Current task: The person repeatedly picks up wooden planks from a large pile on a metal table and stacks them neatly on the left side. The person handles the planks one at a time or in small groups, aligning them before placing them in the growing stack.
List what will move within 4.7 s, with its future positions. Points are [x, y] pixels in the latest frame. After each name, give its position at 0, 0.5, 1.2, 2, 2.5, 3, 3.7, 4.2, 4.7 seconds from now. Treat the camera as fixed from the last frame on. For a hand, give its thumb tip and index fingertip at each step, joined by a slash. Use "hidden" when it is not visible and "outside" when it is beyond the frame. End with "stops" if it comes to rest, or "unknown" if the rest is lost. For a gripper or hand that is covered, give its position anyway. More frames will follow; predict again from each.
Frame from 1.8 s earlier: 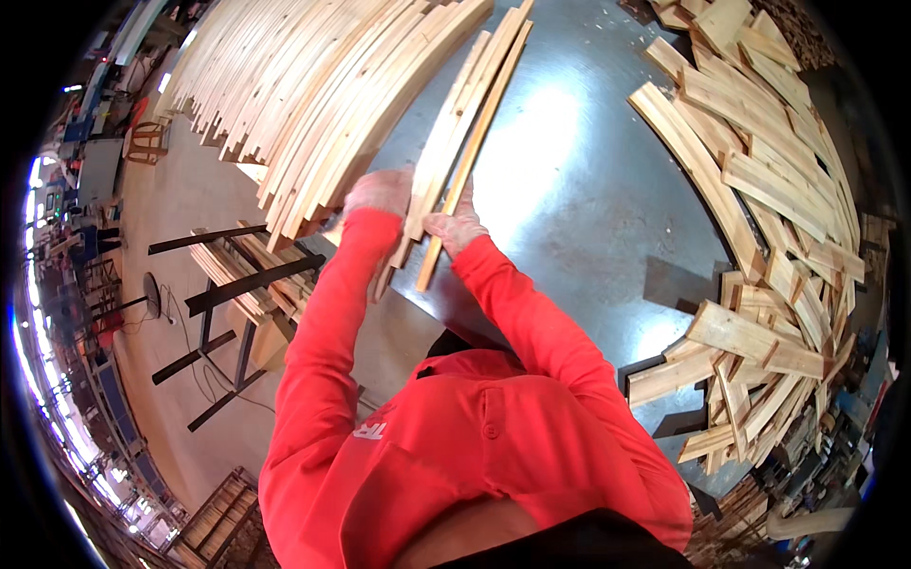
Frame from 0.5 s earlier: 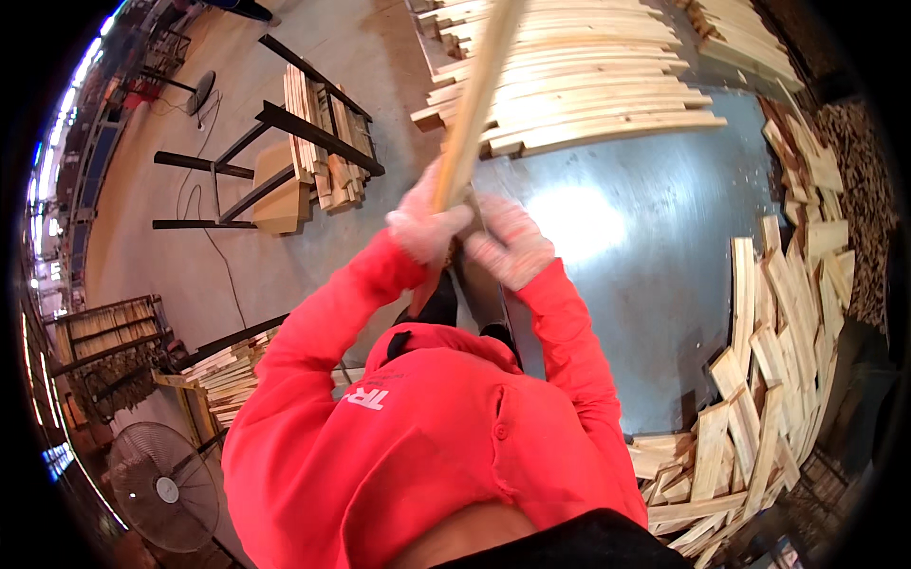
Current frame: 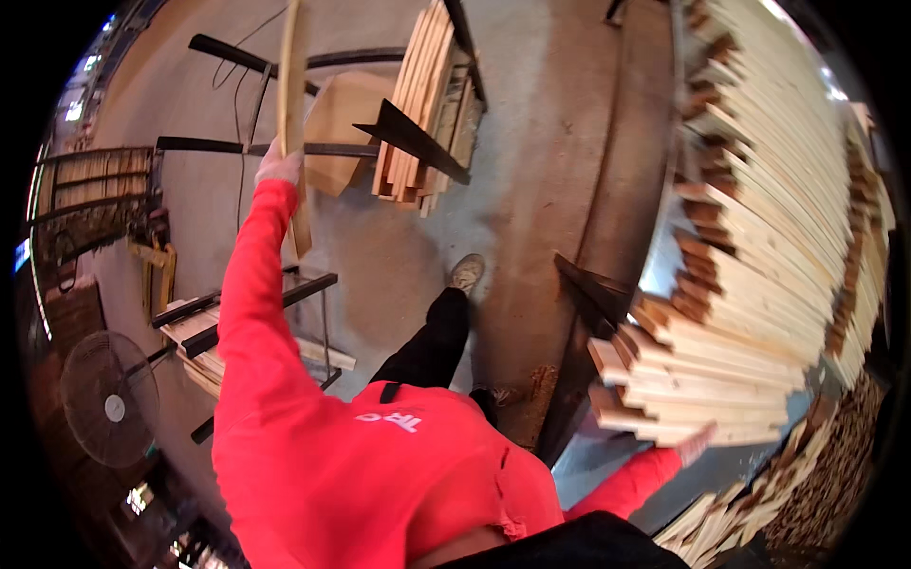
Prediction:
wooden plank: [292, 114] [383, 110] hidden hidden hidden hidden hidden hidden hidden
bundle of wooden planks: hidden hidden [621, 568] [600, 526] [597, 503] [582, 504] [586, 496] [582, 495] [590, 481]
wooden plank: hidden hidden [673, 518] [673, 518] [673, 518] [673, 518] [673, 518] [663, 521] [606, 492]
left hand: [293, 148]/[283, 134] [374, 124]/[367, 117] [563, 484]/[575, 468] [619, 550]/[626, 536] [626, 514]/[621, 506] [610, 513]/[614, 499] [614, 507]/[613, 491] [612, 509]/[613, 491] [622, 507]/[619, 488]
right hand: [714, 412]/[708, 400] [736, 420]/[739, 415] [608, 546]/[635, 558] outside [609, 530]/[640, 524] [612, 554]/[644, 542] [641, 548]/[638, 542] [639, 533]/[655, 536] outside

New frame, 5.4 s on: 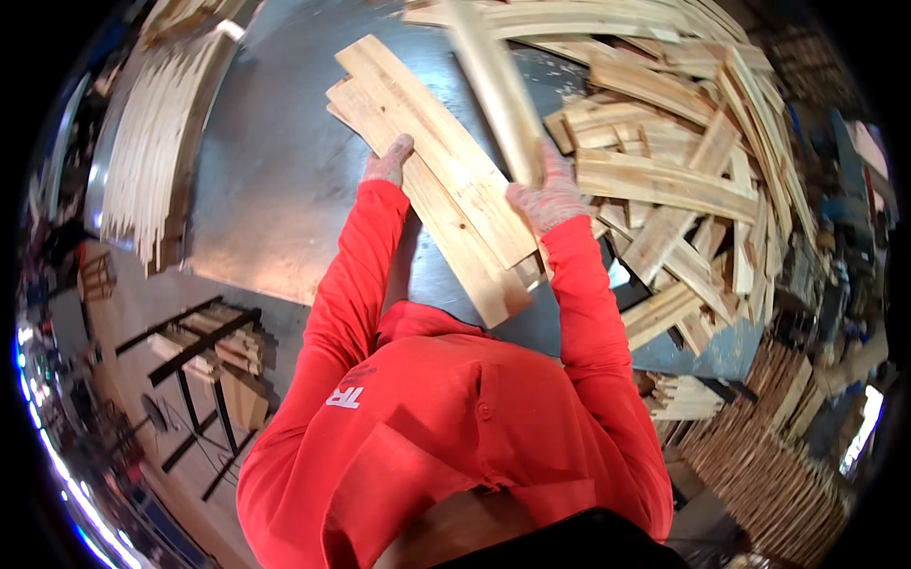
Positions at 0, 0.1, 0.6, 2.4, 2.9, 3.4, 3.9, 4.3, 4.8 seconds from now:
bundle of wooden planks: [434, 178] [408, 177] [353, 172] [193, 168] [193, 168] [193, 168] hidden hidden hidden
wooden plank: [505, 107] [443, 163] [362, 166] [132, 248] [153, 392] [187, 376] hidden hidden hidden
wooden plank: [438, 142] [406, 148] hidden hidden hidden hidden hidden hidden hidden
bundle of wooden planks: hidden hidden hidden hidden hidden hidden hidden [649, 98] [596, 143]
left hand: [400, 138]/[390, 143] [372, 140]/[362, 149] [370, 187]/[306, 173] [153, 286]/[164, 265] [184, 427]/[174, 425] [199, 374]/[206, 374] [274, 367]/[282, 367] [300, 242]/[306, 228] [479, 106]/[500, 133]
right hand: [505, 191]/[540, 147] [445, 203]/[468, 157] [369, 235]/[376, 197] [184, 263]/[181, 218] [160, 257]/[149, 225] [220, 346]/[216, 340] [314, 269]/[310, 248] [580, 93]/[605, 72] [519, 161]/[531, 157]

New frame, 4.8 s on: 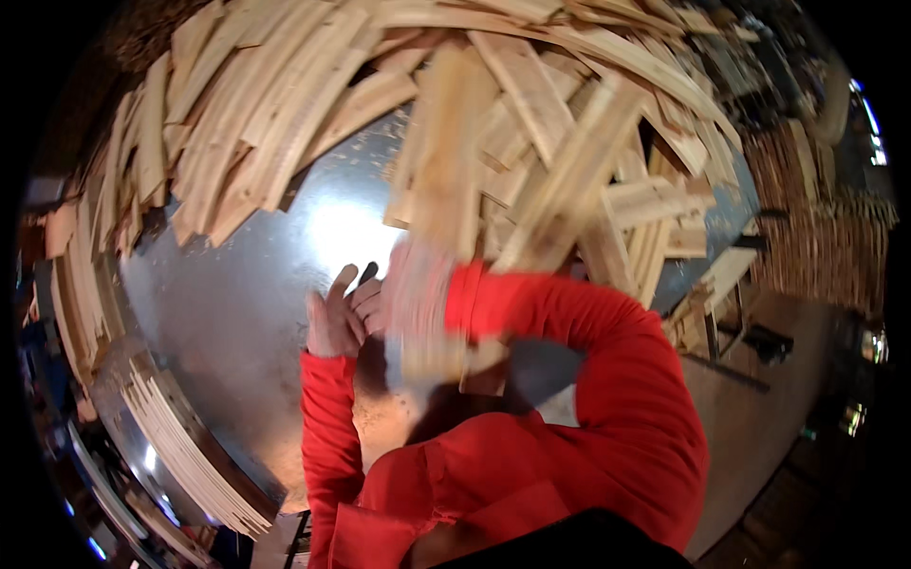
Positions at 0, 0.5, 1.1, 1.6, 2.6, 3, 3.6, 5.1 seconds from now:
bundle of wooden planks: [444, 199] [413, 281] [429, 302] [441, 322] [346, 342] [344, 334] [287, 357] [224, 452]
left hand: [322, 293]/[365, 272] [401, 291]/[404, 285] [414, 321]/[415, 304] [426, 322]/[425, 309] [310, 357]/[321, 337] [324, 343]/[320, 338] [322, 395]/[266, 399] [341, 246]/[296, 205]
right hand: [396, 297]/[404, 275] [492, 206]/[534, 149] [503, 343]/[511, 275] [619, 59]/[606, 61] [451, 397]/[456, 386] [385, 279]/[393, 223] [346, 427]/[336, 394] [609, 138]/[652, 146]

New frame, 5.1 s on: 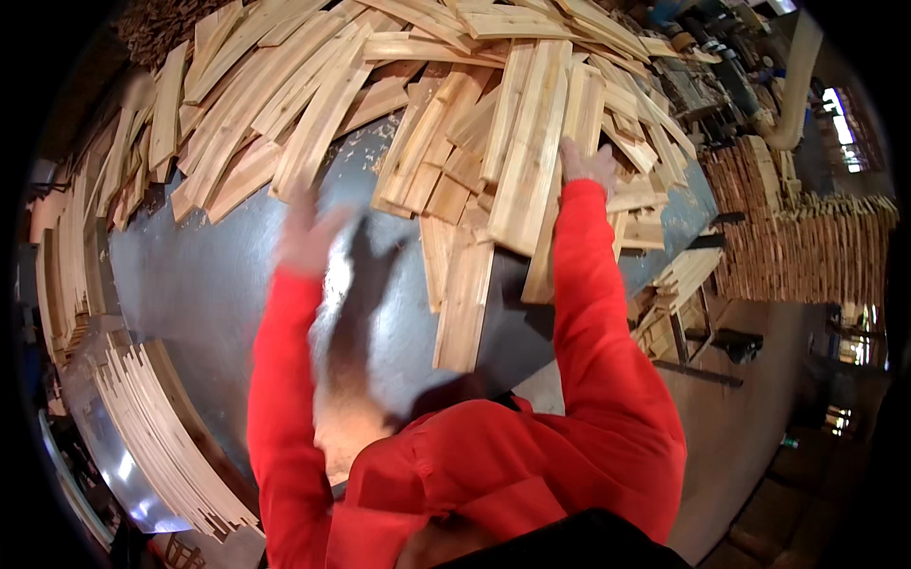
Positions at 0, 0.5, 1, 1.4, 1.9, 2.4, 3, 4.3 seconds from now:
bundle of wooden planks: [530, 142] [423, 202] [328, 326] [311, 351] [294, 358] [293, 358] [281, 359] [273, 372]
left hand: [334, 216]/[296, 181] [444, 218]/[415, 197] [320, 343]/[321, 336] [323, 370]/[325, 364] [328, 377]/[320, 370] [343, 380]/[295, 390] [322, 379]/[273, 394] [314, 397]/[258, 401]
right hand: [565, 137]/[605, 145] [474, 203]/[468, 196] [386, 322]/[365, 313] [302, 337]/[298, 303] [307, 123]/[319, 132] [348, 379]/[350, 358] [361, 402]/[332, 361] [310, 203]/[321, 179]

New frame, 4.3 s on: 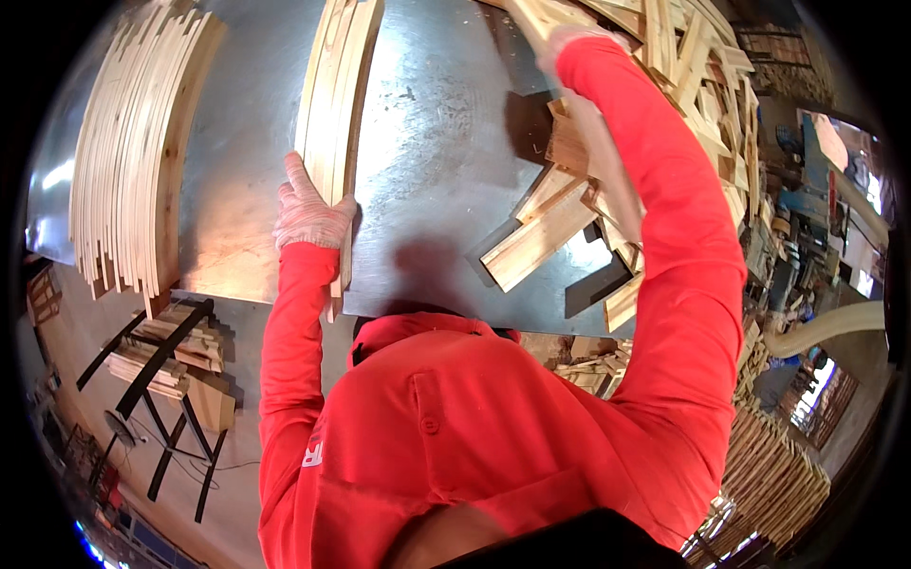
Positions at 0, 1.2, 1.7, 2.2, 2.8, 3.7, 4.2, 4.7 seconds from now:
bundle of wooden planks: [335, 142] [329, 160] [249, 160] [199, 152] [193, 157] stops
bundle of wooden planks: hidden hidden hidden [644, 164] [561, 194] [555, 194] [491, 174] [440, 141]
left hand: [346, 200]/[282, 158] [271, 197]/[290, 170] [219, 236]/[222, 243] [213, 236]/[173, 208] [533, 195]/[512, 193] [520, 187]/[509, 184] [439, 176]/[442, 176] [393, 161]/[396, 162]
right hand: [536, 60]/[550, 54] [389, 144]/[352, 148] [248, 209]/[268, 153] [531, 191]/[532, 114] [633, 196]/[655, 157] [628, 174]/[646, 131] [649, 66]/[671, 81] [650, 54]/[676, 48]

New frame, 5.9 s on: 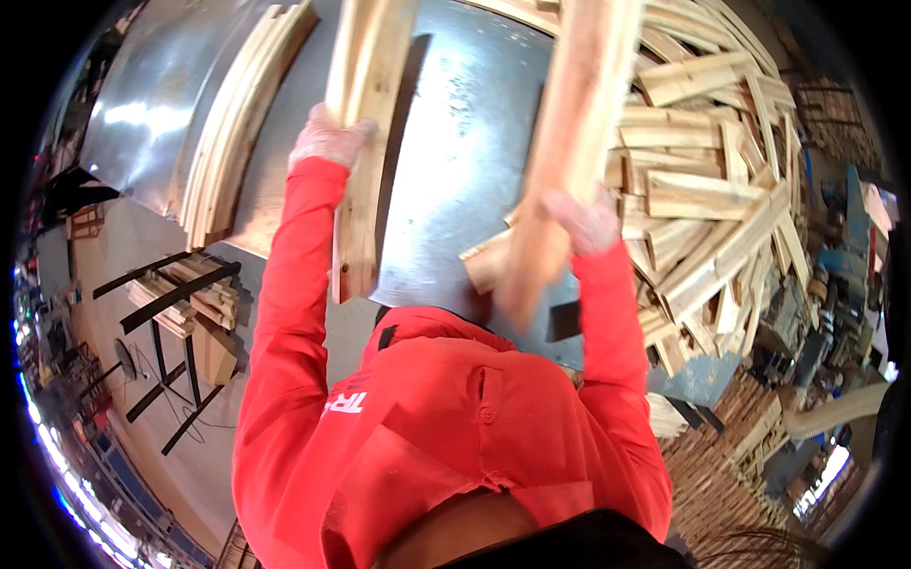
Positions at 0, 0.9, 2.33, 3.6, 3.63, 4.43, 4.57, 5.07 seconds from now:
bundle of wooden planks: [363, 135] [368, 133] [185, 120] [185, 120] [185, 120] [185, 120] [185, 120] hidden
wooden plank: [569, 142] [378, 120] hidden hidden hidden hidden hidden hidden
small bundle of wooden planks: hidden hidden [509, 84] [384, 91] [399, 103] [141, 376] [158, 360] hidden
left hand: [375, 125]/[340, 117] [331, 184]/[326, 199] [393, 104]/[399, 107] [383, 96]/[388, 93] [386, 101]/[392, 96] [153, 374]/[146, 378] [169, 357]/[168, 366] [171, 299]/[169, 297]
right hand: [540, 204]/[557, 169] [335, 165]/[382, 129] [485, 92]/[511, 94] [423, 89]/[467, 27] [394, 128]/[431, 69] [183, 318]/[174, 301] [211, 327]/[207, 315] [249, 253]/[243, 230]

